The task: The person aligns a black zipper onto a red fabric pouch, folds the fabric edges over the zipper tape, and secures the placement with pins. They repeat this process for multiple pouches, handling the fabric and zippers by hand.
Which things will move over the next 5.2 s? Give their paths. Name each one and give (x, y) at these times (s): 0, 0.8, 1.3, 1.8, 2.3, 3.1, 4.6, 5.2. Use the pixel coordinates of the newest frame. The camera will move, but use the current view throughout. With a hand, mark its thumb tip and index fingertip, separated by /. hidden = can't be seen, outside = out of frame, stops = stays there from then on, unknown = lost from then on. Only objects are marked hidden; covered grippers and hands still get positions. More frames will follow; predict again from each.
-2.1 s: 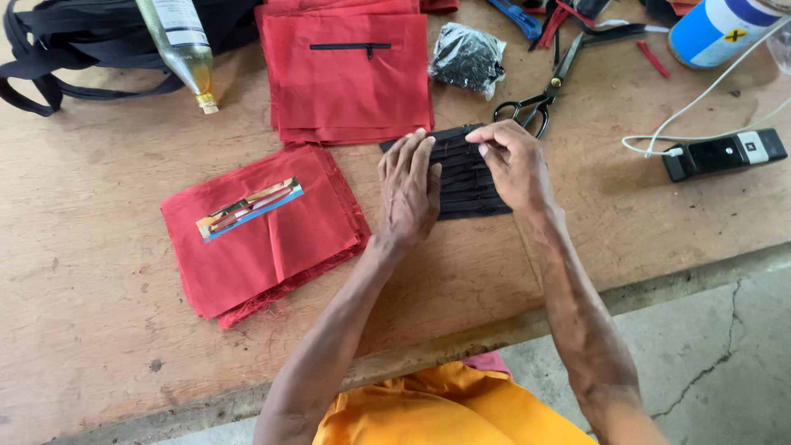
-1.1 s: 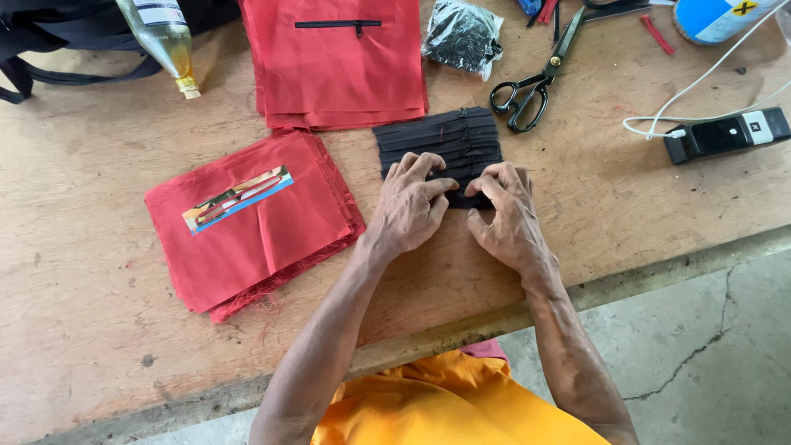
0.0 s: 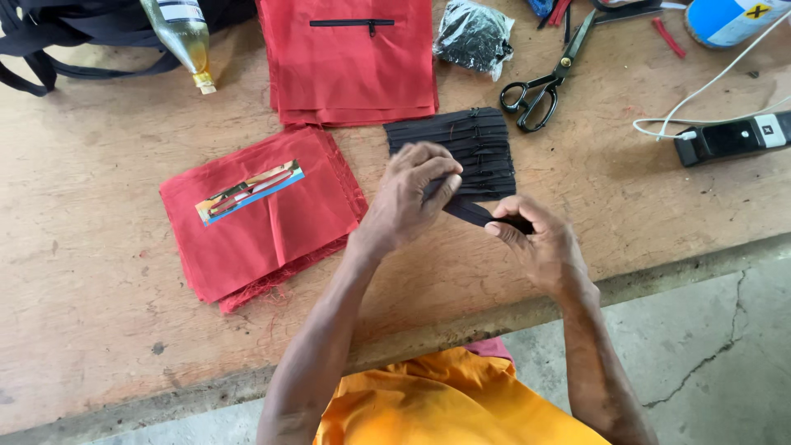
black zipper: (470, 213) (446, 223) (443, 229) (442, 275) (402, 287) (398, 294) (407, 282) (409, 282)
left hand: (454, 184)/(458, 174) (449, 244)/(434, 215) (449, 241)/(435, 240) (430, 283)/(423, 279) (390, 297)/(375, 280) (425, 289)/(425, 274) (399, 289)/(392, 275) (409, 286)/(406, 274)
right hand: (488, 227)/(497, 219) (461, 221)/(456, 192) (461, 232)/(455, 211) (468, 262)/(466, 233) (438, 279)/(444, 253) (439, 278)/(448, 271) (452, 272)/(459, 267) (452, 271)/(461, 267)

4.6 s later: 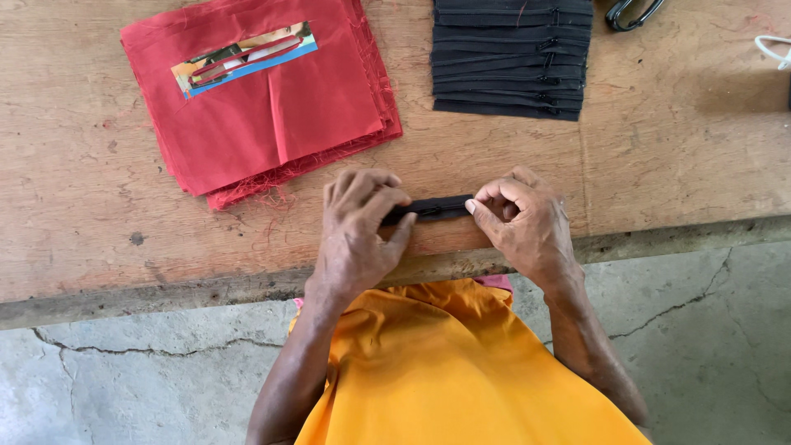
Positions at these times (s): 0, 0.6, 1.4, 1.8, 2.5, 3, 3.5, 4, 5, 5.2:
black zipper: (414, 210) (416, 210) (408, 228) stops
red fabric panel with slit: (253, 87) (253, 87) (253, 87) (253, 87) (253, 87) (253, 87) (243, 107) (251, 103) (228, 89) (226, 86)
left hand: (409, 218)/(404, 202) (421, 218)/(421, 203) (375, 194)/(383, 188) (323, 126)/(325, 111) (309, 86)/(297, 69) (322, 107)/(297, 64) (334, 107)/(278, 61) (268, 53)/(257, 59) (213, 23)/outside outside
right hand: (470, 207)/(480, 203) (471, 206)/(481, 203) (487, 199)/(494, 198) (423, 136)/(420, 116) (324, 54)/(297, 1) (314, 34)/(306, 5) (284, 26)/(283, 15) outside (259, 35)/outside (253, 39)/outside

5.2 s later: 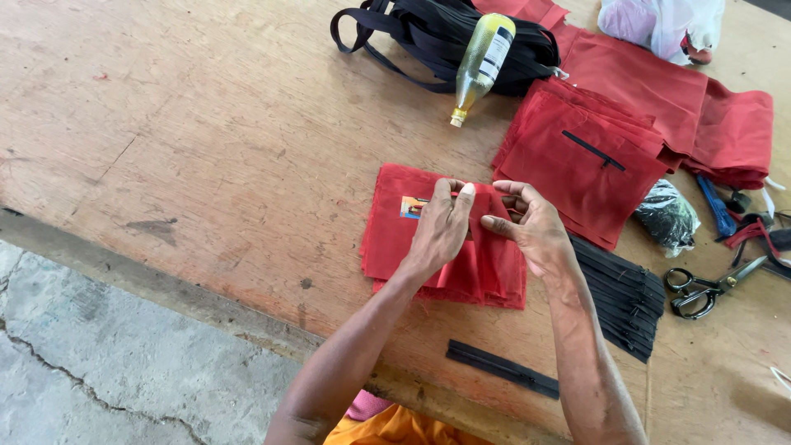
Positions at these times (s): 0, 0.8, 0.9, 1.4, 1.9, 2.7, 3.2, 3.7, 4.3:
red fabric panel with slit: (442, 232) (447, 230) (437, 229) (460, 240) (496, 242) (562, 371) (548, 364) outside (493, 422)
left hand: (472, 190)/(460, 190) (438, 186)/(444, 191) (432, 179)/(438, 184) (421, 176)/(466, 163) (463, 198)/(443, 175) (530, 341)/(535, 327) (524, 343)/(527, 330) (489, 391)/(489, 365) (455, 381)/(457, 376)
right hand: (484, 220)/(494, 185) (496, 227)/(501, 196) (481, 235)/(480, 213) (556, 215)/(513, 202) (551, 246)/(556, 221) (636, 375)/(641, 356) (624, 378)/(629, 369) (599, 434)/(601, 429) (570, 424)/(584, 421)

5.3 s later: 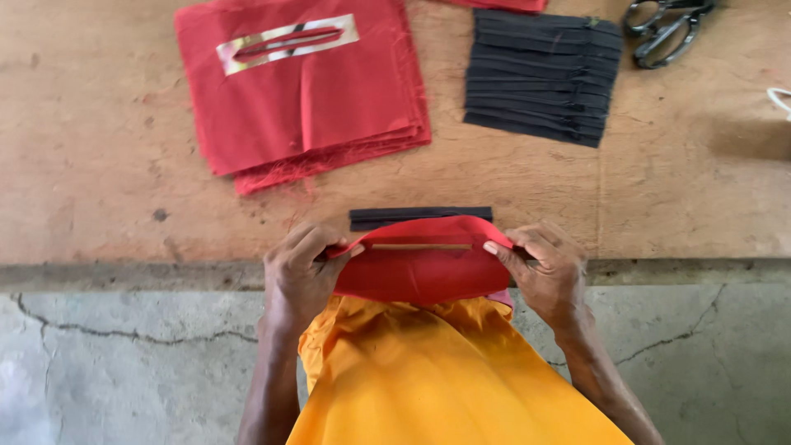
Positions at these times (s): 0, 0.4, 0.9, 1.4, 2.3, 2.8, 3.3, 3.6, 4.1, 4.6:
black zipper: (420, 214) (420, 214) (420, 214) (420, 214) (420, 214) (420, 214) (420, 214) (420, 214) (423, 229) (435, 229)
red fabric panel with slit: (418, 262) (423, 261) (421, 262) (425, 256) (426, 252) (426, 251) (425, 247) (424, 245) (424, 245) (432, 244)
left hand: (356, 244)/(338, 240) (353, 249)/(355, 240) (359, 248)/(351, 239) (359, 234)/(342, 232) (359, 229)/(344, 229) (360, 228)/(345, 227) (360, 229)/(340, 225) (363, 234)/(334, 212) (367, 228)/(339, 199) (388, 247)/(388, 222)
right hand: (490, 246)/(509, 240) (492, 248)/(506, 238) (494, 245)/(506, 239) (495, 233)/(513, 227) (494, 228)/(506, 218) (490, 227)/(506, 225) (481, 237)/(485, 232) (474, 233)/(474, 222) (460, 239)/(460, 227) (480, 234)/(484, 225)

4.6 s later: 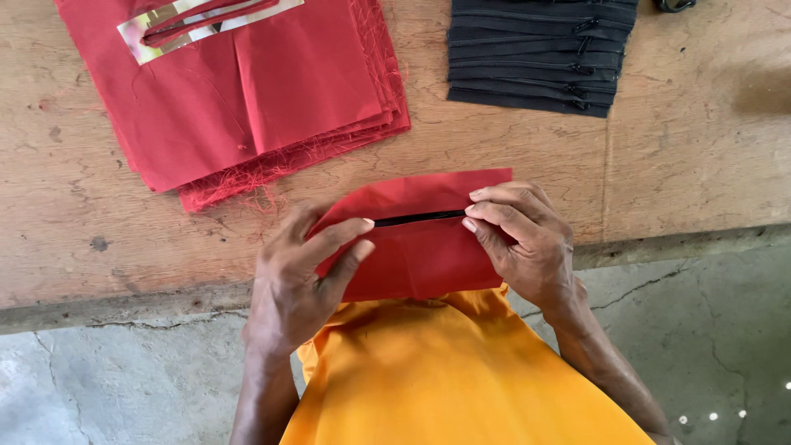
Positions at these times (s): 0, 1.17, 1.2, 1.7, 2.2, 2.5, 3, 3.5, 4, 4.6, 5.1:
left hand: (362, 246)/(358, 217) (364, 226)/(358, 196) (364, 226)/(359, 195) (368, 230)/(361, 196) (365, 221)/(356, 193) (368, 235)/(356, 207) (382, 234)/(400, 215) (376, 229)/(387, 200) stops
right hand: (466, 219)/(471, 210) (450, 222)/(450, 212) (449, 222)/(449, 212) (447, 224)/(441, 210) (445, 223)/(445, 211) (446, 224)/(453, 208) (450, 226)/(458, 214) (449, 226)/(455, 215) (448, 225)/(450, 211) stops

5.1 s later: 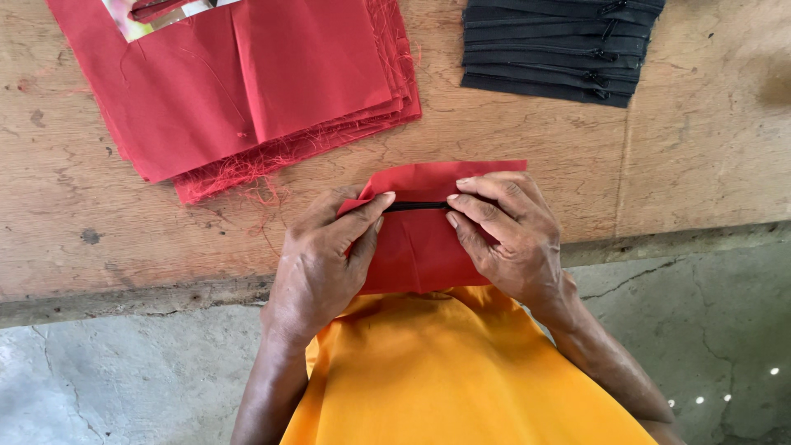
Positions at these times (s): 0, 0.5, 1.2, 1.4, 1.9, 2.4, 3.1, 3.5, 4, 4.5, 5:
black zipper: (417, 205) (409, 205) (405, 205) (406, 205) (407, 211) (411, 209) (401, 212) (400, 212) stops
left hand: (378, 221)/(388, 192) (377, 220)/(387, 193) (341, 217)/(307, 159) (351, 216)/(310, 161) (365, 213)/(348, 213) (382, 218)/(371, 197) (383, 213)/(379, 200) (355, 220)/(346, 193) (334, 224)/(315, 192) (334, 222)/(316, 197) (330, 229)/(343, 201)
right hand: (451, 214)/(453, 200) (425, 215)/(425, 198) (428, 213)/(428, 198) (429, 213)/(427, 199) (429, 217)/(428, 200) (435, 215)/(435, 199) (421, 217)/(416, 204) (416, 216)/(414, 204) stops

